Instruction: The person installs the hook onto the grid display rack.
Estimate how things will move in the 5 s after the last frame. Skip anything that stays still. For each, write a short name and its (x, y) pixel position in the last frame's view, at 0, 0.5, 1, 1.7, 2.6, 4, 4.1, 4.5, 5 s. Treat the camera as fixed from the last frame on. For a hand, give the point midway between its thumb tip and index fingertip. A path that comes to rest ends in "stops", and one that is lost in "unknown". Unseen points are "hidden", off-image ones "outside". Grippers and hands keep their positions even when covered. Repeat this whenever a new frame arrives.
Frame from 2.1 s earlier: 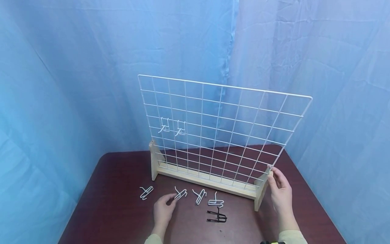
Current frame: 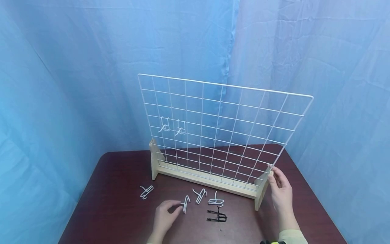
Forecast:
left hand: (185, 203) (183, 199) (184, 200) (183, 200) (184, 202) (185, 199) (185, 198) (185, 197) (184, 191)

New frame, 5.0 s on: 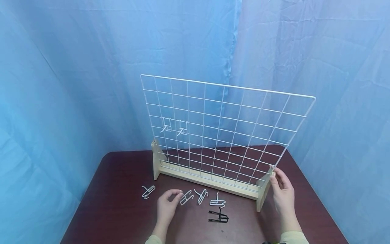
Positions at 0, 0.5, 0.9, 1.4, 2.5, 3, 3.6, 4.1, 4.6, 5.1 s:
white wire hook: (186, 197) (189, 189) (191, 181) (194, 170) (194, 147) (195, 137) (194, 130) (195, 130) stops
left hand: (185, 191) (187, 185) (188, 178) (190, 169) (190, 147) (192, 139) (192, 131) (194, 131) (196, 135) (197, 138)

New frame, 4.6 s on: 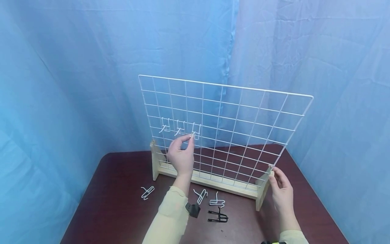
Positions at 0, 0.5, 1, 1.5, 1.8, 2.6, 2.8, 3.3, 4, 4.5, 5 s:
left hand: (195, 135) (196, 138) (196, 139) (195, 148) (191, 154) (170, 170) (165, 172) (154, 178) (152, 184) (153, 188) (152, 189)

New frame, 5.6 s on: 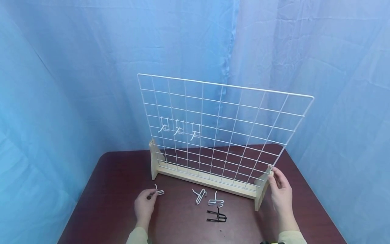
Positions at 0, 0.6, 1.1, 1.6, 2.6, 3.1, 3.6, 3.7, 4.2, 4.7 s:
white wire hook: (158, 192) (177, 196) (185, 200) (186, 202) (189, 208) stops
left hand: (161, 190) (179, 193) (188, 197) (189, 200) (192, 205) (189, 200) (186, 197) (185, 197) (185, 198) (186, 200)

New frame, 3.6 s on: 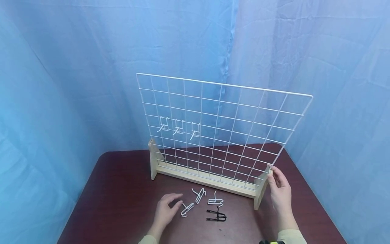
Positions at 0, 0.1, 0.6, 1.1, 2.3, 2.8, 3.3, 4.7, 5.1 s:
white wire hook: (187, 209) (187, 209) (187, 209) (187, 209) (187, 209) (187, 209) (188, 205) (182, 184) (179, 172)
left hand: (186, 196) (185, 196) (185, 197) (186, 200) (187, 203) (186, 204) (186, 203) (180, 187) (177, 178)

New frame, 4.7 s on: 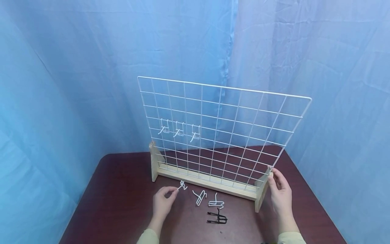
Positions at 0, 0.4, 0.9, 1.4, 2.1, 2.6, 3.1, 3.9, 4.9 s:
white wire hook: (182, 186) (179, 174) (173, 162) (169, 151) (168, 145) stops
left hand: (181, 189) (177, 180) (172, 167) (168, 157) (167, 149) (167, 149) (170, 151) (172, 156) (185, 176)

